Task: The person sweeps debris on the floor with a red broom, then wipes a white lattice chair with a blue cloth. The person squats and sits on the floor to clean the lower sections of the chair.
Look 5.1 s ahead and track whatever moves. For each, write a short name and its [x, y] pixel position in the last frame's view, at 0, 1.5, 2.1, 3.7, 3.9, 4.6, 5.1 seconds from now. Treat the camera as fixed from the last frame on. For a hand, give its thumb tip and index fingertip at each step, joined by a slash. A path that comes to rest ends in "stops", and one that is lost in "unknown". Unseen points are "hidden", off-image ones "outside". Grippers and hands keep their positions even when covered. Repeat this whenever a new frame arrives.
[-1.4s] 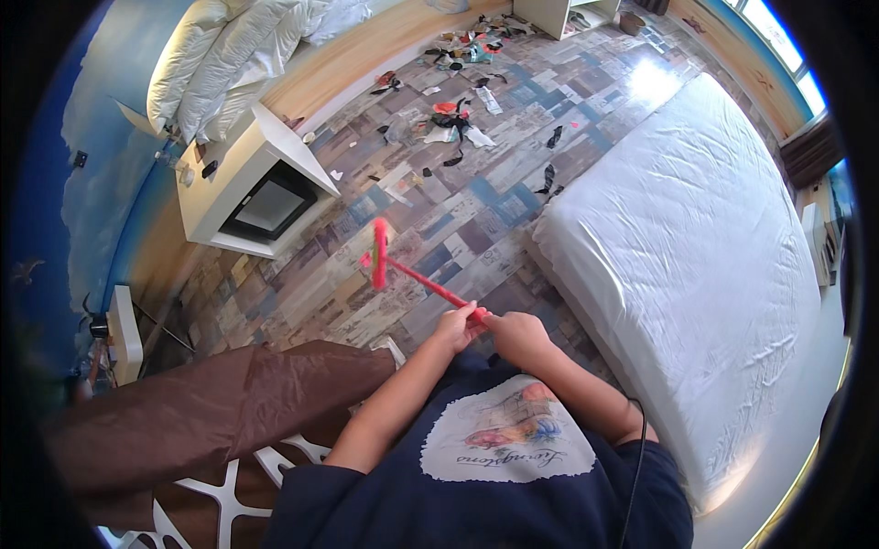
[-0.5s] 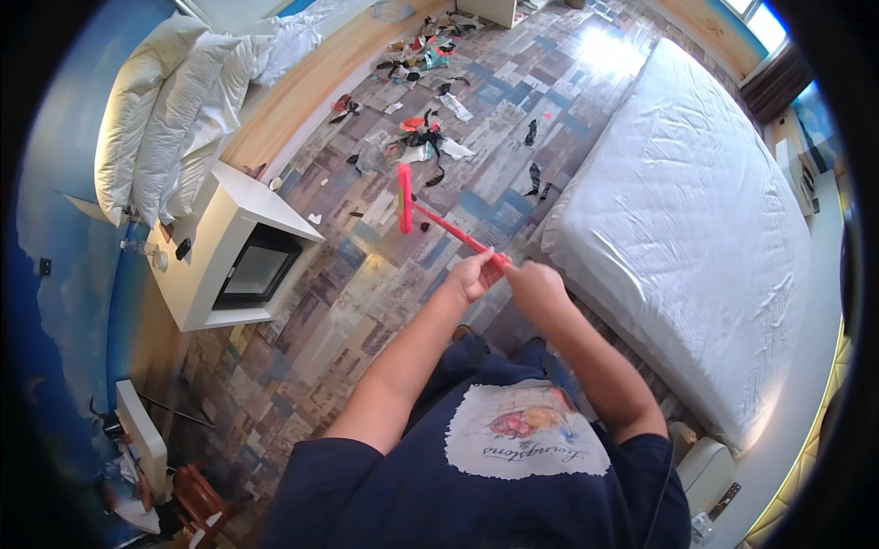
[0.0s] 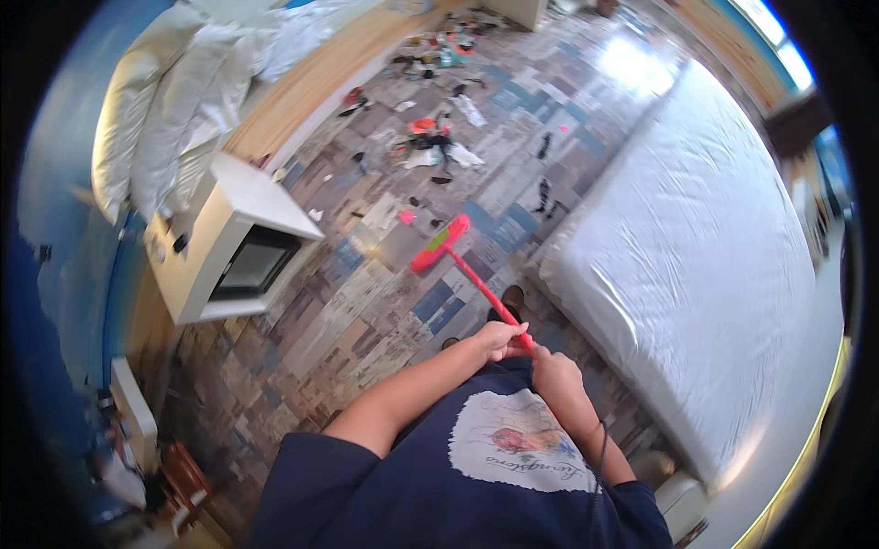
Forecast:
red broom: [479, 283] [520, 107] [556, 69] [437, 28] [437, 23] [464, 119] [524, 207]
pile of paper and plastic debris: [435, 139] [435, 139] [435, 139] [448, 103] [451, 75] [446, 60] [446, 60]
left hand: [525, 321]/[526, 331] [476, 33]/[483, 57] [510, 16]/[520, 35] outside/[437, 2] outside/[442, 12] [441, 89]/[463, 118] [508, 231]/[521, 247]
right hand: [537, 362]/[538, 356] [494, 141]/[495, 142] [543, 108]/[542, 111] [426, 75]/[426, 75] [427, 66]/[429, 66] [447, 165]/[451, 170] [494, 216]/[494, 223]

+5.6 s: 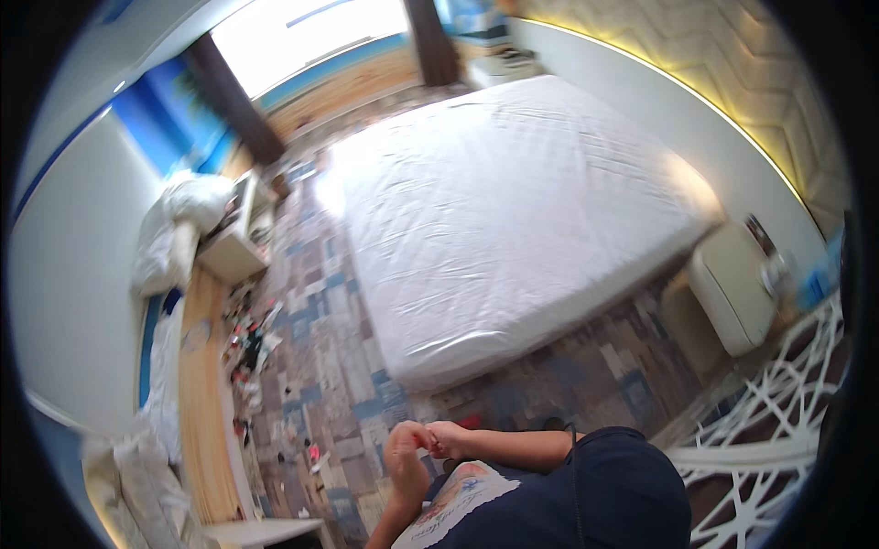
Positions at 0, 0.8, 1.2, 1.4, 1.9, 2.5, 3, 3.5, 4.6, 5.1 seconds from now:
red broom: [464, 424] [720, 334] [736, 292] [736, 271] [737, 259] [773, 258] [757, 256] [736, 256] [698, 282] [651, 354]
left hand: [406, 429]/[428, 441] [755, 349]/[747, 362] [770, 296]/[764, 307] [769, 280]/[763, 289] [775, 262]/[772, 269] [784, 240]/[780, 252] [767, 234]/[765, 237] [740, 251]/[734, 234] [660, 348]/[655, 352] [697, 355]/[680, 332]
right hand: [422, 425]/[424, 437] [685, 355]/[684, 356] [710, 321]/[710, 322] [724, 301]/[723, 306] [736, 280]/[735, 283] [752, 289]/[754, 291] [752, 332]/[750, 339] [740, 318]/[736, 324] [703, 266]/[703, 268] [629, 377]/[623, 375]

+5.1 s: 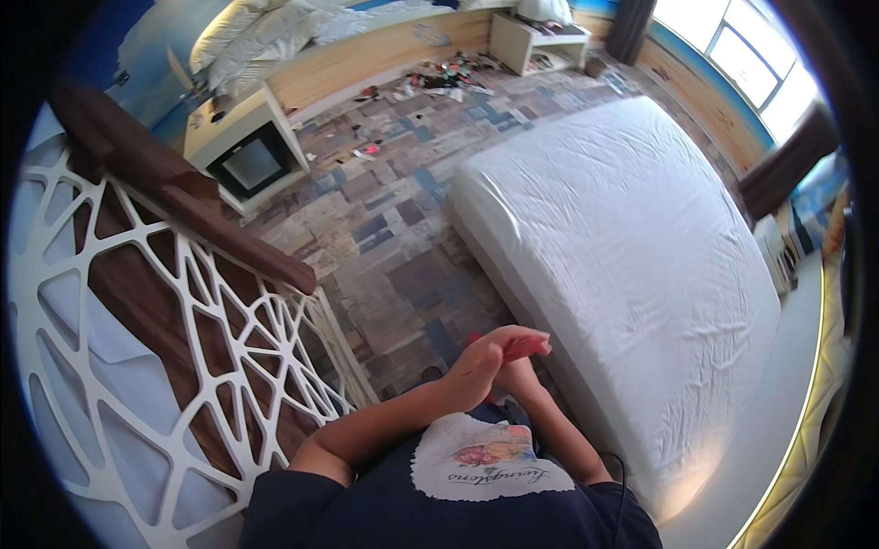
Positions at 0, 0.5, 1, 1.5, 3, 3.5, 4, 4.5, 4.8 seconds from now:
red broom: [508, 350] [380, 236] [366, 207] [344, 171] [329, 47] [302, 70] [338, 49] [391, 24] [411, 38]
pile of paper and plastic debris: [439, 80] [439, 80] [439, 80] [439, 80] [439, 80] [439, 80] [439, 80] outside outside
left hand: [502, 349]/[534, 345] [349, 261]/[359, 283] [366, 234]/[365, 235] [333, 182]/[326, 186] [322, 29]/[321, 29] [313, 40]/[310, 42] [331, 27]/[331, 27] [364, 8]/[367, 7] [382, 9]/[384, 12]
right hand: [484, 358]/[486, 354] [388, 259]/[385, 261] [363, 242]/[362, 242] [338, 204]/[336, 204] [331, 71]/[332, 73] [305, 96]/[308, 95] [342, 69]/[343, 69] [391, 48]/[391, 50] [406, 66]/[405, 67]

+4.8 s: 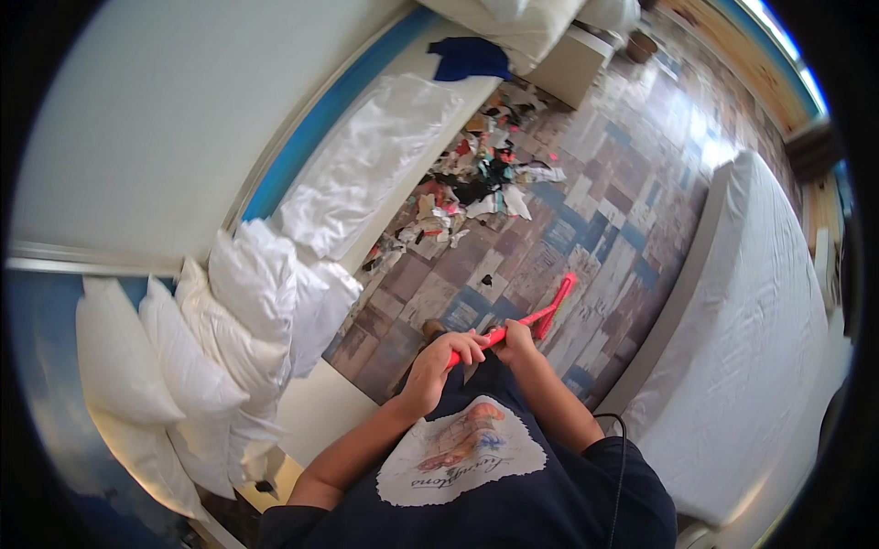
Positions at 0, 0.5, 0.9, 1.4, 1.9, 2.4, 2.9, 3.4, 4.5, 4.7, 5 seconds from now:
red broom: [525, 321] [449, 215] [514, 180] [519, 124] [452, 187] [407, 233] [539, 98] [576, 92] [588, 66] [615, 87] [635, 114]
pile of paper and plastic debris: [481, 180] [479, 146] [477, 129] [495, 111] [473, 105] [470, 116] [511, 83] [554, 71] [575, 62] [578, 69] [578, 69]
left hand: [450, 351]/[465, 362] [395, 253]/[396, 267] [460, 206]/[463, 220] [516, 118]/[518, 132] [523, 191]/[510, 198] [458, 187]/[452, 197] [606, 68]/[596, 73] [676, 97]/[664, 96] [660, 40]/[655, 44] [690, 48]/[684, 56] [658, 45]/[661, 57]
right hand: [501, 319]/[499, 321] [432, 231]/[431, 235] [500, 204]/[499, 210] [504, 162]/[504, 164] [447, 230]/[452, 235] [408, 245]/[407, 245] [527, 114]/[518, 117] [574, 105]/[564, 107] [579, 86]/[576, 92] [610, 105]/[611, 112] [617, 133]/[625, 139]

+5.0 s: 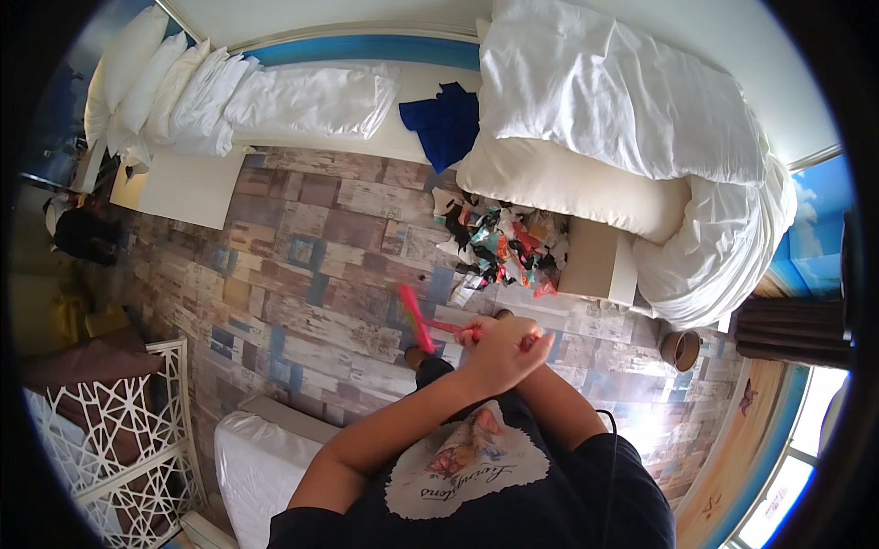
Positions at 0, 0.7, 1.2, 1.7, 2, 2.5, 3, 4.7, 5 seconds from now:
red broom: [452, 329] [570, 235] [561, 262] [648, 280] [658, 258] [634, 216] [603, 237] hidden hidden
blue cloth: [442, 125] [442, 125] [442, 125] [442, 125] [442, 125] [442, 125] [442, 125] [208, 420] [180, 415]
pile of paper and plastic debris: [500, 244] [526, 229] [514, 234] [507, 229] stops
left hand: [551, 340]/[534, 348] [614, 262]/[611, 268] [619, 320]/[627, 302] [665, 271]/[667, 277] [670, 247]/[669, 256] [672, 217]/[669, 212] [501, 202]/[497, 197] [189, 431]/[194, 432] [174, 429]/[178, 433]
right hand: [459, 321]/[455, 332] [536, 251]/[533, 253] [541, 283]/[544, 274] [582, 286]/[587, 273] [589, 266]/[590, 267] [582, 227]/[583, 227] [595, 234]/[595, 239] [214, 404]/[210, 407] [176, 396]/[179, 396]

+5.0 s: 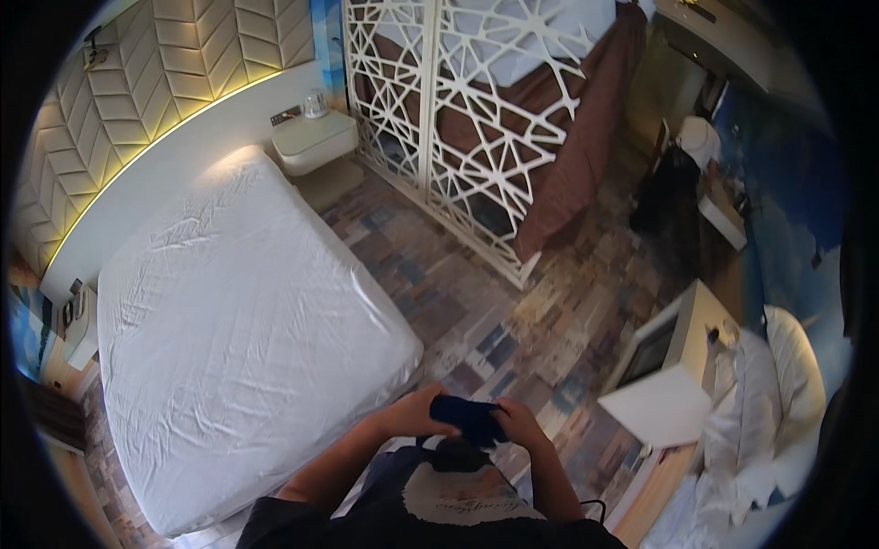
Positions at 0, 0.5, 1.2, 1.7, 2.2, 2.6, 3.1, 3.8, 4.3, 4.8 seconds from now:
blue cloth: [467, 417] [460, 240] [483, 134] [515, 113] [517, 106] [516, 111] [492, 98] [502, 103] [549, 100] [549, 112]
left hand: [456, 431]/[448, 402] [444, 250]/[441, 248] [467, 145]/[464, 146] [479, 131]/[477, 131] [488, 97]/[491, 94] [487, 112]/[492, 99] [480, 111]/[486, 99] [479, 122]/[488, 107] [508, 106]/[515, 89] [517, 117]/[527, 101]
right hand: [491, 410]/[489, 407] [483, 253]/[486, 258] [505, 134]/[506, 141] [554, 114]/[552, 116] [557, 120]/[561, 120] [528, 126]/[542, 122] [496, 110]/[505, 109] [494, 116]/[512, 113] [564, 96]/[580, 91] [566, 119]/[584, 116]

